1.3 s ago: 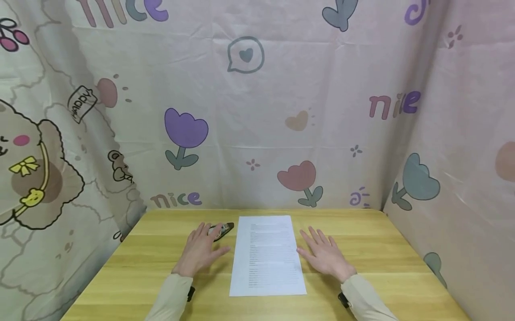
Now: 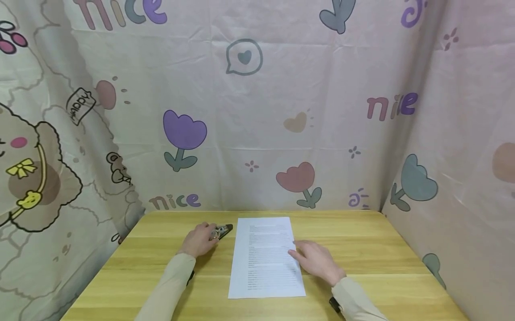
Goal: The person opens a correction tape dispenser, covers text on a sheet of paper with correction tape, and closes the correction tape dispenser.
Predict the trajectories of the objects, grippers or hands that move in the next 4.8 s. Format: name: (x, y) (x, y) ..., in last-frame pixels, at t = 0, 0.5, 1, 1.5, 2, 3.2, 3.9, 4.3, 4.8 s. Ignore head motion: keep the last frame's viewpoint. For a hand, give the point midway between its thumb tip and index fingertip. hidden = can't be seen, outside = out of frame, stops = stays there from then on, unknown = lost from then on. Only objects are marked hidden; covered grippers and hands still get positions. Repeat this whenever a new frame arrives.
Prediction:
black and yellow correction tape dispenser: (218, 233) (218, 233) (219, 233) (222, 234) (225, 237) (251, 239) (269, 241) stops
small dark dispenser cap: (229, 226) (230, 226) (229, 227) (230, 226) (233, 229) (250, 222) (252, 232) (254, 234) (256, 240)
left hand: (210, 235) (211, 234) (213, 235) (215, 236) (219, 242) (246, 238) (255, 235) (256, 237) (257, 243)
right hand: (287, 250) (284, 253) (281, 253) (278, 254) (277, 255) (261, 250) (263, 240) (265, 237) (264, 243)

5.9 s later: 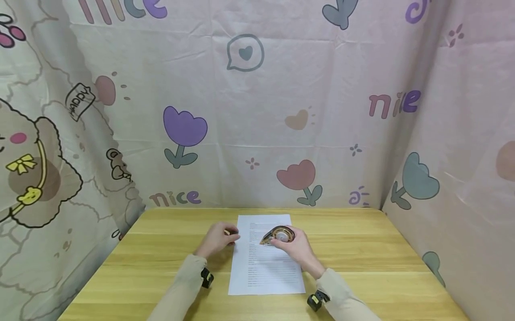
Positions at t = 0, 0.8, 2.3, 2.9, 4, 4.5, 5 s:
black and yellow correction tape dispenser: (279, 236) (278, 237) (275, 249) (274, 249) (269, 252) stops
small dark dispenser cap: (232, 233) hidden (216, 239) stops
left hand: (234, 238) (214, 243) (247, 260) (248, 268) unknown
right hand: (268, 240) (266, 242) (263, 258) (263, 259) (259, 262) stops

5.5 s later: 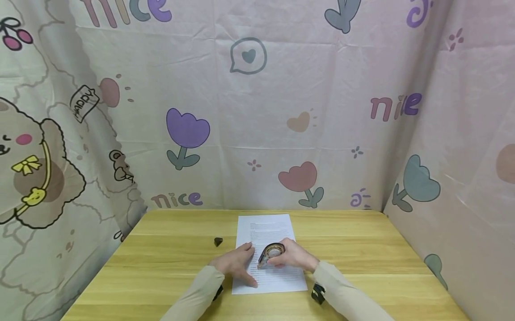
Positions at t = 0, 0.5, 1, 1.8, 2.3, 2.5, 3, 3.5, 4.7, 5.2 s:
black and yellow correction tape dispenser: (272, 252) (274, 253) (276, 253) (279, 253) (280, 253) (281, 253) (281, 253) (283, 253) (286, 253) (287, 254)
right hand: (263, 265) (266, 265) (267, 265) (270, 264) (272, 264) (272, 265) (273, 265) (273, 265) (278, 265) (279, 264)

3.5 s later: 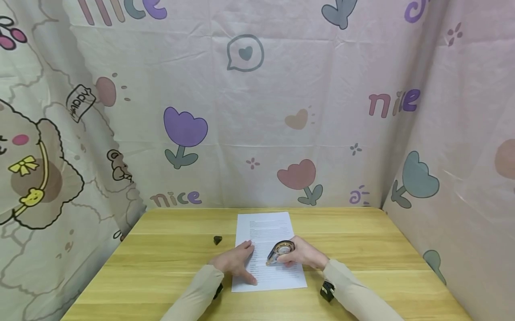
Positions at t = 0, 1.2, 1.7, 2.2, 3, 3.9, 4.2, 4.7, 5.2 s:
black and yellow correction tape dispenser: (282, 251) (285, 251) (286, 251) (288, 251) (291, 251) (294, 251) (294, 251) stops
right hand: (272, 263) (277, 262) (278, 262) (279, 262) (282, 262) (285, 261) (286, 262) stops

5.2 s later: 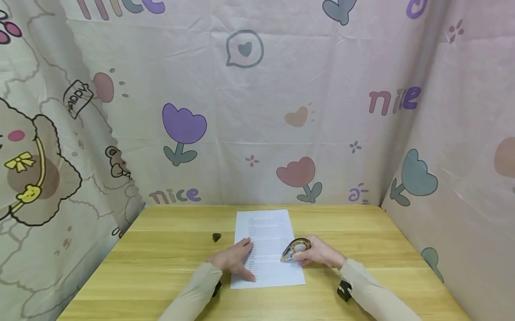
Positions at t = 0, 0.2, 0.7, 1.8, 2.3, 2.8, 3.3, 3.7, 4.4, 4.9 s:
black and yellow correction tape dispenser: (297, 248) (298, 248) (300, 247) (301, 239) (297, 237) (293, 240) (286, 242) (283, 242) (280, 239) (277, 237)
small dark dispenser cap: (216, 236) (216, 236) (216, 236) (216, 236) (217, 237) (217, 237) (217, 237) (218, 239) (230, 237) (248, 236)
right hand: (288, 259) (290, 259) (291, 260) (291, 247) (287, 243) (283, 245) (277, 246) (273, 246) (271, 241) (267, 240)

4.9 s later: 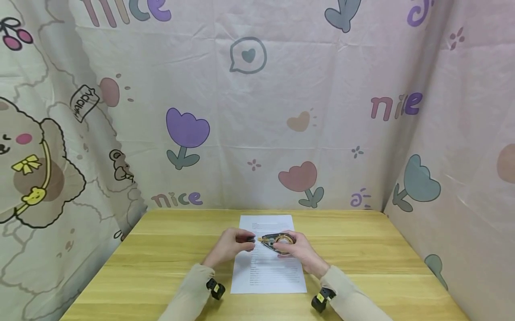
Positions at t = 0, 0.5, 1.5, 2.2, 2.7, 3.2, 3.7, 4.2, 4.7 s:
black and yellow correction tape dispenser: (278, 242) (276, 244) (274, 247) (264, 249) (257, 246) (242, 244) (221, 238) (216, 240) (215, 240)
small dark dispenser cap: (250, 240) (257, 241) (257, 244) (256, 229) (254, 226) (248, 227) (227, 224) (222, 228) (222, 229)
left hand: (250, 244) (257, 247) (257, 248) (256, 236) (252, 231) (241, 230) (220, 227) (213, 231) (209, 236)
right hand: (269, 244) (267, 246) (265, 250) (259, 249) (258, 247) (264, 246) (272, 248) (278, 243) (282, 242)

